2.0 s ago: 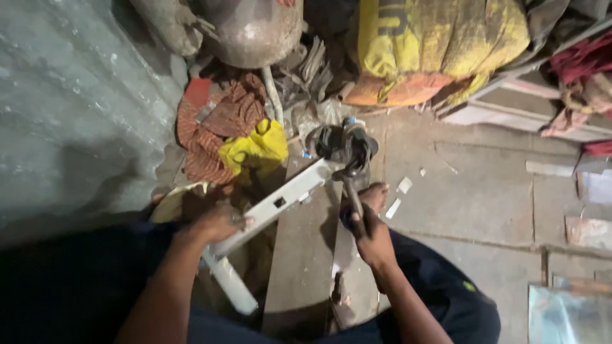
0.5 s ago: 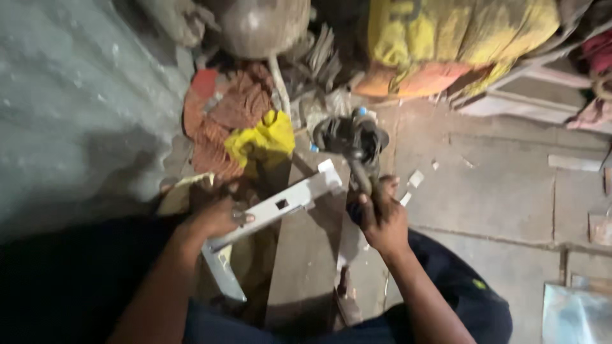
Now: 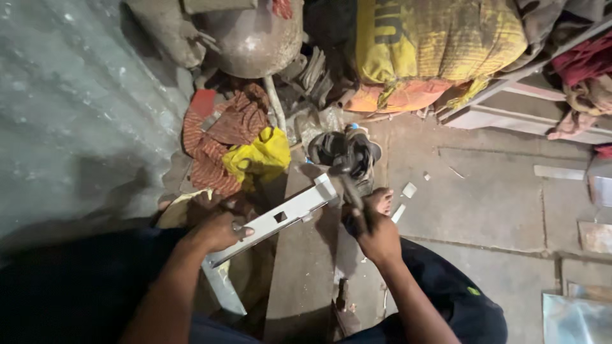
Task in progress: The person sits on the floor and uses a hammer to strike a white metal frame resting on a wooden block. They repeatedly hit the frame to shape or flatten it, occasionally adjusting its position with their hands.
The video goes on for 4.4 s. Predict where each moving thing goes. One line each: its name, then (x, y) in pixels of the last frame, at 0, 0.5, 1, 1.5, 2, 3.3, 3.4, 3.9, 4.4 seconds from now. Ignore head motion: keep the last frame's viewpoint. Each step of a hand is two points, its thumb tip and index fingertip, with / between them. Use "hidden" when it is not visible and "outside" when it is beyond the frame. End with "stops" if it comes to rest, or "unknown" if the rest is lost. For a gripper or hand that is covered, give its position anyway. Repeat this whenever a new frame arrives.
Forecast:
white L-shaped metal frame: (269, 224) (268, 212) (268, 211) (271, 210) (269, 214) (279, 202) (280, 200) (294, 228) (269, 182)
ball-peen hammer: (355, 199) (358, 207) (358, 216) (358, 207) (355, 213) (393, 209) (401, 204) (435, 213) (448, 217)
left hand: (251, 228)/(245, 224) (253, 220)/(234, 200) (252, 223)/(233, 216) (255, 220)/(244, 218) (256, 219)/(250, 208) (251, 222)/(248, 214) (247, 222)/(249, 216) (284, 252)/(282, 247) (238, 192)/(244, 169)
right hand: (354, 210)/(358, 201) (362, 225)/(366, 211) (360, 235)/(369, 223) (359, 224)/(366, 212) (356, 226)/(364, 216) (385, 204)/(381, 210) (392, 201)/(388, 213) (433, 204)/(420, 209) (446, 209)/(430, 211)

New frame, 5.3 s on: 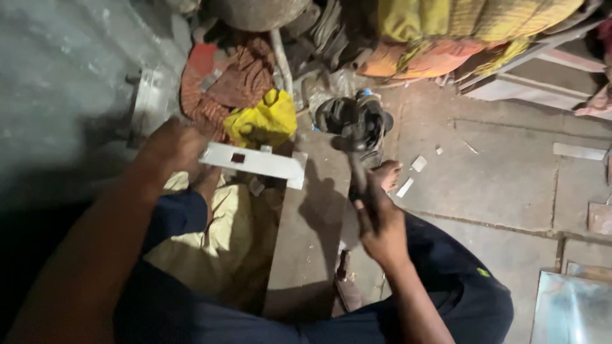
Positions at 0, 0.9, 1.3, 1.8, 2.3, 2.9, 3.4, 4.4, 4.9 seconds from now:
white L-shaped metal frame: (225, 156) (232, 161) (231, 157) (232, 156) (231, 157) (229, 160) (247, 155) (279, 164) (271, 167)
ball-peen hammer: (361, 182) (324, 176) (322, 202) (326, 192) (334, 196) (326, 175) (413, 191) (373, 184) (376, 185)
left hand: (208, 160)/(214, 128) (200, 163)/(202, 154) (201, 165)/(205, 152) (201, 161)/(204, 149) (200, 162)/(201, 149) (204, 167)/(205, 150) (223, 167)/(223, 146) (276, 157)/(255, 146) (331, 149)/(320, 130)
right hand: (361, 203)/(372, 173) (333, 204)/(330, 170) (338, 236)/(328, 194) (333, 219)/(331, 188) (336, 217)/(342, 189) (332, 198)/(335, 165) (400, 202)/(412, 177) (372, 203)/(378, 174) (376, 206)/(382, 175)

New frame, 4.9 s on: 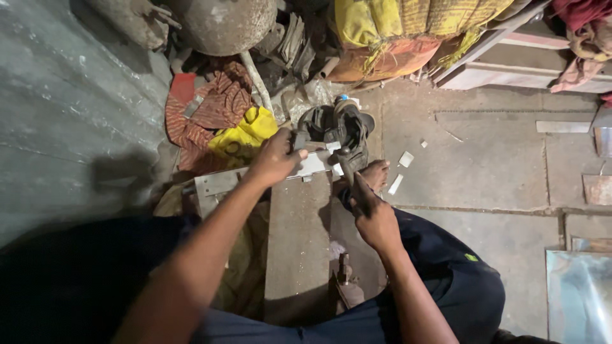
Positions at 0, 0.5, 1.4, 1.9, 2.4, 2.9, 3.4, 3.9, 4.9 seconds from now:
ball-peen hammer: (352, 183) (351, 183) (376, 176) (391, 204) (435, 186) (346, 243) (421, 213) (475, 172) (386, 195)
short dark metal chisel: (304, 146) (303, 155) (306, 164) (294, 159) (301, 157) (308, 171) (300, 158) (302, 161) (304, 154)
left hand: (305, 154)/(293, 137) (312, 165)/(309, 150) (311, 169)/(304, 158) (305, 169)/(295, 161) (308, 168)/(304, 156) (303, 163)/(301, 149) (308, 168)/(302, 155) (306, 170)/(303, 159) (304, 164)/(307, 147)
right hand: (354, 203)/(357, 173) (351, 200)/(356, 171) (379, 199)/(387, 179) (382, 224)/(399, 203) (428, 206)/(428, 184) (364, 226)/(370, 227) (415, 229)/(411, 211) (469, 196)/(467, 173) (383, 204)/(381, 197)

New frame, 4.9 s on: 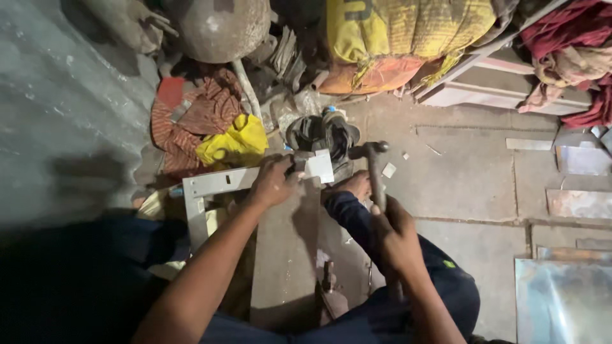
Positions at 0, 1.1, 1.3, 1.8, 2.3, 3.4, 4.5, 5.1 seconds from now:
white L-shaped metal frame: (247, 178) (246, 176) (247, 173) (279, 184) (284, 182) (285, 183) (288, 181) (290, 182)
ball-peen hammer: (379, 201) (343, 188) (365, 199) (364, 208) (344, 195) (329, 200) (345, 189) (331, 197)
short dark metal chisel: (298, 161) (296, 163) (297, 161) (319, 154) (324, 154) stops
left hand: (299, 171)/(303, 154) (303, 175)/(300, 166) (307, 174)/(304, 163) (327, 156)/(324, 155) (332, 159)/(328, 156) stops
right hand: (376, 210)/(374, 203) (362, 207)/(364, 196) (359, 209)/(360, 211) (353, 199)/(352, 206) (334, 185)/(337, 186) (328, 181)/(326, 184) (333, 182)/(337, 183) (330, 177)/(330, 178)

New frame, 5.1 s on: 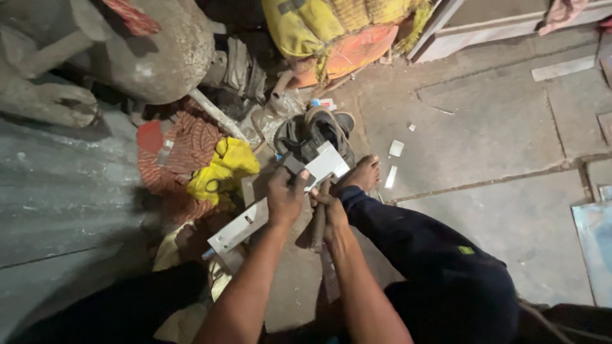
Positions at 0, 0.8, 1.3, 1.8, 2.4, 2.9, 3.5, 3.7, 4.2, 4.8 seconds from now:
white L-shaped metal frame: (262, 212) (264, 213) (259, 210) (258, 215) (257, 216) (255, 212) (282, 194) (269, 207) (210, 159) (227, 163)
ball-peen hammer: (320, 208) (327, 202) (347, 203) (347, 198) (338, 202) (294, 267) (313, 220) (315, 224) (362, 227) (383, 228)
short dark metal chisel: (296, 168) (298, 170) (294, 168) (306, 189) (309, 208) (286, 305) (282, 291) stops
left hand: (306, 172)/(301, 172) (307, 173)/(303, 171) (304, 172)/(299, 173) (309, 183)/(309, 179) (287, 175)/(305, 183) (274, 166)/(299, 176) (281, 184)/(267, 181) (266, 233)/(240, 194) (214, 193)/(182, 178) (243, 193)/(213, 183)
right hand: (313, 188)/(314, 188) (316, 192)/(320, 194) (335, 210)/(335, 206) (321, 202)/(332, 191) (313, 205)/(328, 193) (291, 307)/(305, 278) (306, 241)/(322, 224) (306, 239)/(320, 221) (336, 237)/(344, 228) (369, 231)/(368, 222)

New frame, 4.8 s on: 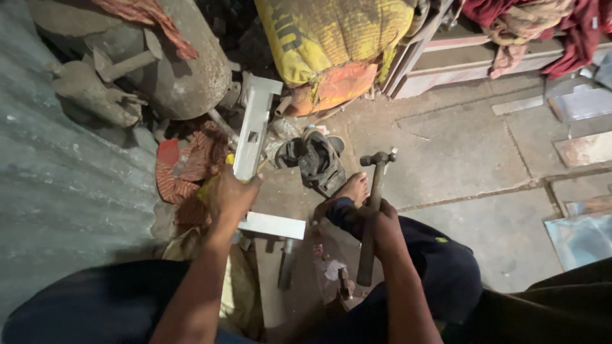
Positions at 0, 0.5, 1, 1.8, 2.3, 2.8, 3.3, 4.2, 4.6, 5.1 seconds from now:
white L-shaped metal frame: (249, 153) (297, 171) (306, 172) (306, 173) (302, 173) (301, 170) (300, 170) (299, 170) (299, 173) (299, 164)
ball-peen hammer: (373, 205) (384, 200) (353, 169) (322, 181) (342, 186) (347, 189) (347, 188) (345, 188) (337, 172) (350, 207)
short dark metal chisel: (286, 266) (286, 266) (286, 266) (289, 269) (262, 200) (260, 178) (261, 174) (261, 177) (261, 182) (254, 176)
left hand: (260, 177)/(236, 170) (284, 186)/(284, 168) (296, 187)/(296, 167) (298, 254)/(273, 249) (270, 211)/(268, 199) (266, 185)/(260, 176) (267, 183)/(263, 174) (266, 185)/(263, 174) (266, 187)/(264, 179) (266, 180)/(258, 172)
right hand: (361, 207)/(361, 202) (367, 204)/(377, 204) (350, 189)/(363, 172) (326, 205)/(335, 187) (334, 203)/(343, 189) (334, 201)/(345, 191) (335, 201)/(345, 187) (334, 200)/(343, 186) (321, 203)/(332, 194) (339, 218)/(346, 218)

